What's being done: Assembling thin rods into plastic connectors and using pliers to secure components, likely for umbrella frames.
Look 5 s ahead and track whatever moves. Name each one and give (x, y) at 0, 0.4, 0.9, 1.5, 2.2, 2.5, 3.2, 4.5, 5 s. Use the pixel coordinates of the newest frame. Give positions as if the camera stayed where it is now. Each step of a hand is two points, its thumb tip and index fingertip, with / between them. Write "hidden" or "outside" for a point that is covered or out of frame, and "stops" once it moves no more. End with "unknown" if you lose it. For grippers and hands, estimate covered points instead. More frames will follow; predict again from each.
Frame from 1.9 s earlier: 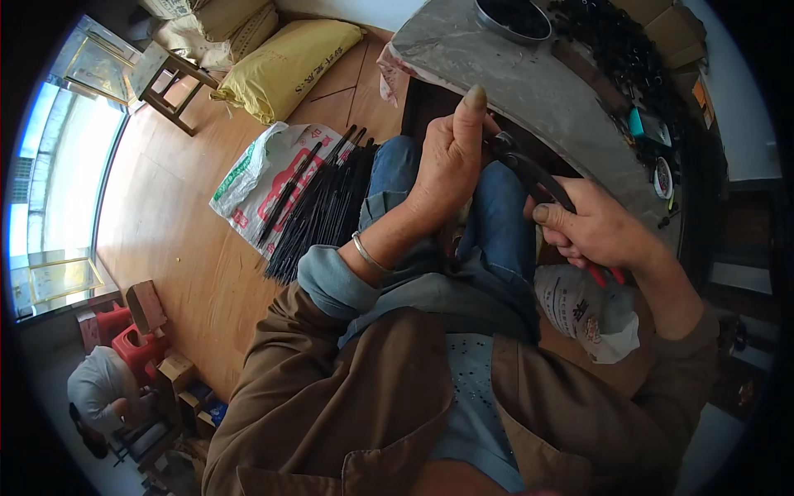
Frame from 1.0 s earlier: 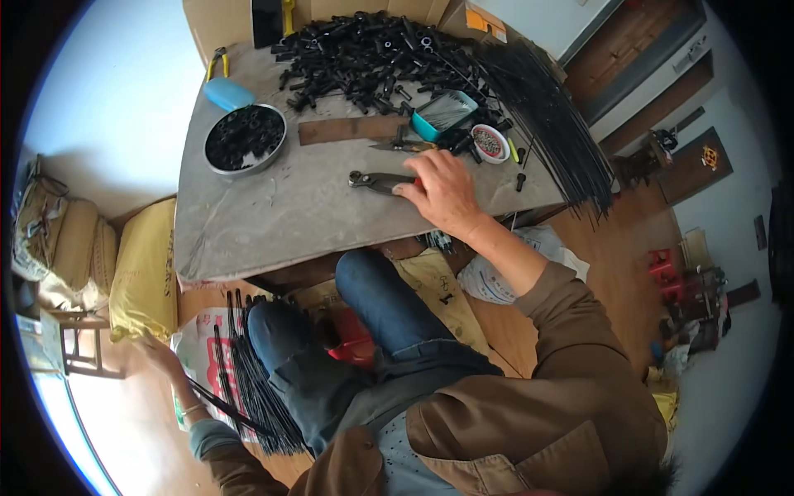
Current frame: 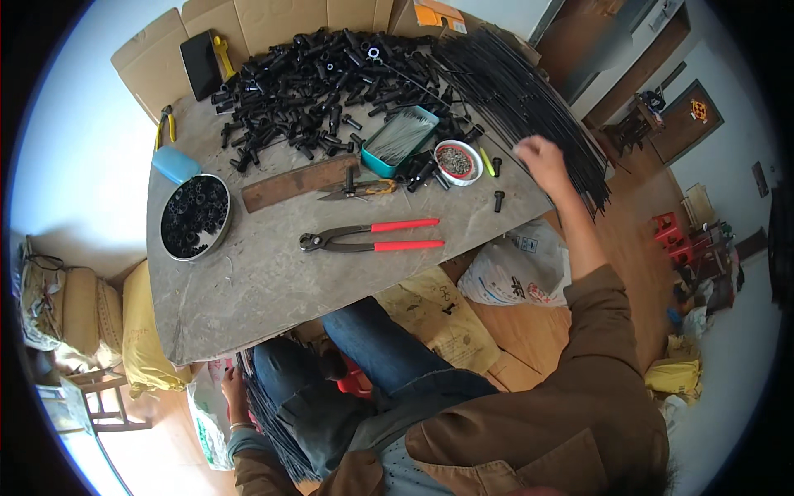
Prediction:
assembled umbrella ribs with connector: (248, 399) (252, 394) (256, 396) (264, 395) (252, 365) (247, 364) hidden hidden hidden
bunch of black umbrella ribs: hidden hidden hidden hidden (517, 110) (540, 82) outside (182, 159) (246, 146)
left hand: (236, 367)/(234, 367) (242, 362)/(241, 361) (250, 357)/(251, 357) (261, 355)/(259, 348) (258, 358)/(263, 362) (256, 363)/(262, 366) (265, 366)/(272, 361) (159, 95)/(188, 88) (238, 103)/(268, 93)
right hand: (519, 148)/(522, 146) (544, 113)/(549, 116) (522, 93)/(531, 106) (499, 145)/(522, 134) (513, 128)/(519, 125) (555, 85)/(554, 82) outside (306, 267)/(298, 270) (380, 202)/(381, 189)

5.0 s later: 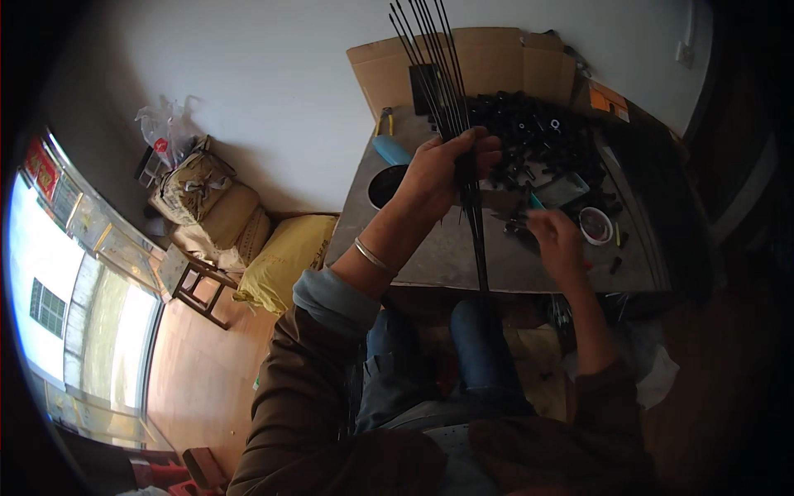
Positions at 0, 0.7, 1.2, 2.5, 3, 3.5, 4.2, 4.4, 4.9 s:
bunch of black umbrella ribs: (464, 155) (465, 165) (457, 192) (465, 236) (467, 247) (467, 253) (452, 248) stops
left hand: (467, 130)/(483, 131) (480, 153)/(489, 149) (468, 181)/(486, 176) (474, 290)/(476, 233) (470, 302)/(473, 257) (463, 299)/(477, 254) (468, 206)/(481, 196) (472, 209)/(485, 198) (473, 210)/(489, 202)
right hand: (530, 226)/(533, 219) (643, 158)/(631, 163) (520, 185)/(516, 131) (449, 210)/(433, 208) (455, 223)/(437, 220) (455, 223)/(438, 222) (458, 235)/(445, 220) (557, 189)/(558, 183) (565, 192)/(567, 189)

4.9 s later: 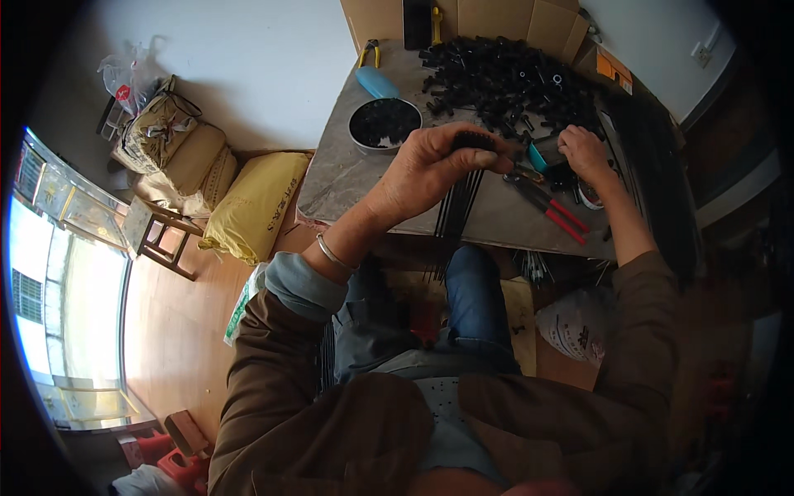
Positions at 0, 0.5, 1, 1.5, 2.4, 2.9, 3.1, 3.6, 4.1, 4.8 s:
thin metal wire: hidden hidden (515, 138) (499, 140) (503, 143) (490, 144) (487, 142) hidden hidden hidden
left hand: (488, 155)/(504, 148) (483, 150)/(500, 141) (485, 147)/(499, 140) (485, 145)/(500, 137) (496, 159)/(510, 150) (490, 181)/(495, 142) (487, 184)/(489, 139) (488, 187)/(483, 149) (489, 188)/(461, 159) (492, 198)/(478, 173)
right hand: (563, 149)/(566, 147) (560, 149)/(561, 145) (534, 130)/(528, 121) (521, 151)/(515, 138) (521, 144)/(521, 138) (492, 161)/(512, 142) (492, 157)/(510, 139) (484, 154)/(503, 142) (479, 151)/(503, 139) (475, 156)/(491, 135)

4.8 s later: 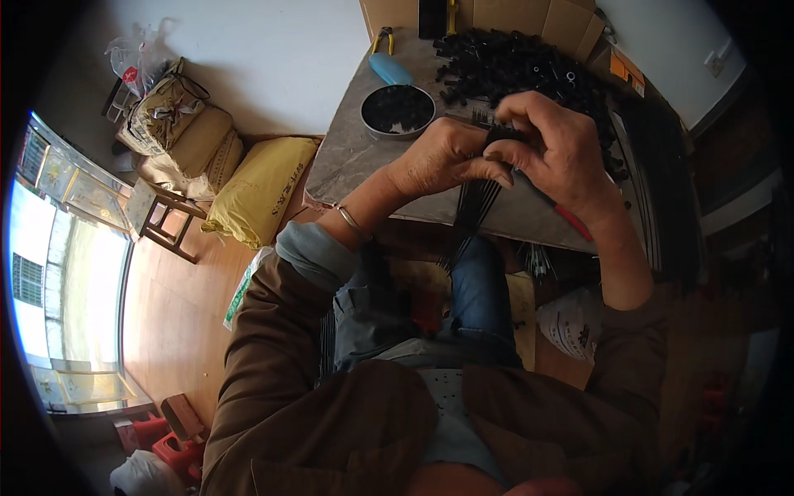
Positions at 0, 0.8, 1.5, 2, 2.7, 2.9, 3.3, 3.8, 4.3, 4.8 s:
bunch of black umbrella ribs: (479, 195) (485, 189) (478, 202) (476, 199) (476, 201) (475, 203) (474, 205) stops
thin metal wire: hidden hidden (505, 125) (492, 118) (486, 117) (487, 113) (498, 126) hidden hidden hidden
left hand: (506, 187)/(492, 162) (481, 235)/(482, 167) stops
right hand: (492, 143)/(509, 122) (573, 124)/(573, 125) (514, 113)/(512, 109) (506, 121)/(501, 117) (497, 115)/(493, 111) (492, 114)/(491, 110) (509, 122)/(506, 119) (571, 123)/(572, 119) (580, 144)/(579, 136) (576, 143)/(574, 132)

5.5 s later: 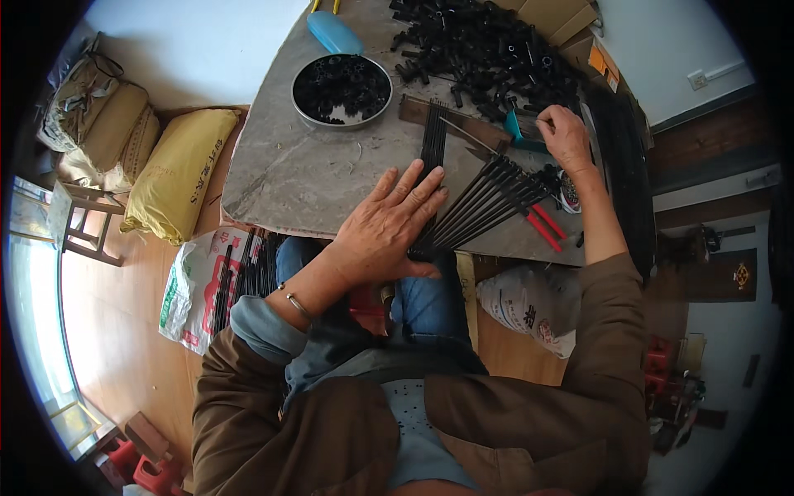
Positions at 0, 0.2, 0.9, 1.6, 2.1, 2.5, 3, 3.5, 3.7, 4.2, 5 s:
bunch of black umbrella ribs: (439, 221) (440, 220) (438, 225) hidden hidden (436, 225) (442, 222) (469, 164) (305, 267) (401, 331) (387, 214)
thin metal wire: hidden (476, 136) (520, 154) hidden hidden (507, 151) (503, 144) hidden hidden hidden hidden
thin metal wire: hidden (535, 114) (455, 108) (447, 102) (446, 102) (435, 103) hidden hidden hidden hidden hidden
right hand: (541, 122)/(544, 119) (547, 115)/(551, 113) (470, 106)/(463, 104) (459, 103)/(455, 99) (461, 103)/(458, 95) (453, 93)/(452, 78) (468, 96)/(464, 86) (440, 154)/(427, 134) (394, 344)/(376, 327) (414, 344)/(407, 338) (356, 315)/(359, 313)

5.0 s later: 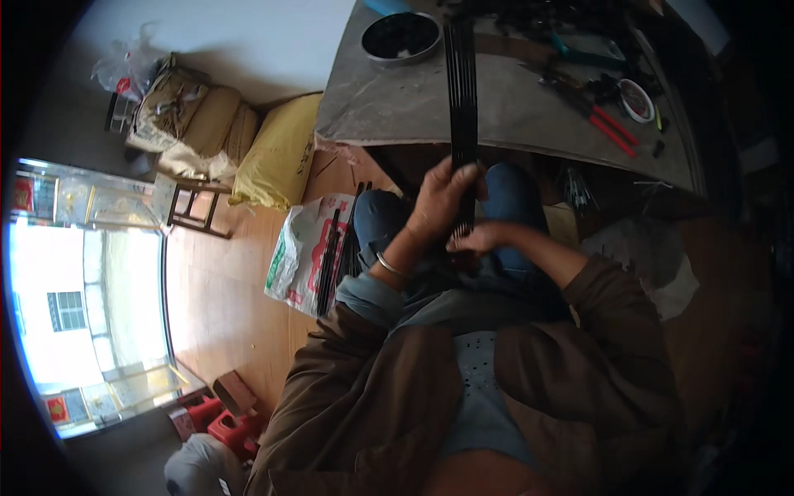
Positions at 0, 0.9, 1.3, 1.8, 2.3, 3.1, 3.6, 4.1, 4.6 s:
bunch of black umbrella ribs: (463, 136) (532, 189) (491, 245) (512, 236) (521, 211) (522, 209) (472, 227) (472, 237) (485, 254)
thin metal wire: hidden hidden (484, 167) (519, 171) hidden hidden (463, 158) (485, 172) (496, 175)
thin metal wire: hidden hidden (481, 162) (516, 165) hidden hidden (459, 149) (479, 162) (491, 166)
black plastic connector: hidden hidden hidden hidden hidden (498, 21) (392, 139) (418, 129) (416, 134)
left hand: (471, 167)/(478, 170) (505, 161)/(546, 195) (497, 178)/(506, 161) (505, 176)/(513, 157) (517, 13)/(504, 9) (501, 30)/(500, 21) (411, 131)/(414, 117) (442, 129)/(447, 112) (435, 132)/(441, 119)
right hand: (446, 245)/(451, 247) (597, 74)/(544, 62) (591, 167)/(559, 201) (493, 206)/(473, 203) (512, 182)/(489, 172) (516, 178)/(490, 175) (463, 182)/(449, 171) (465, 199)/(456, 193) (479, 196)/(468, 194)

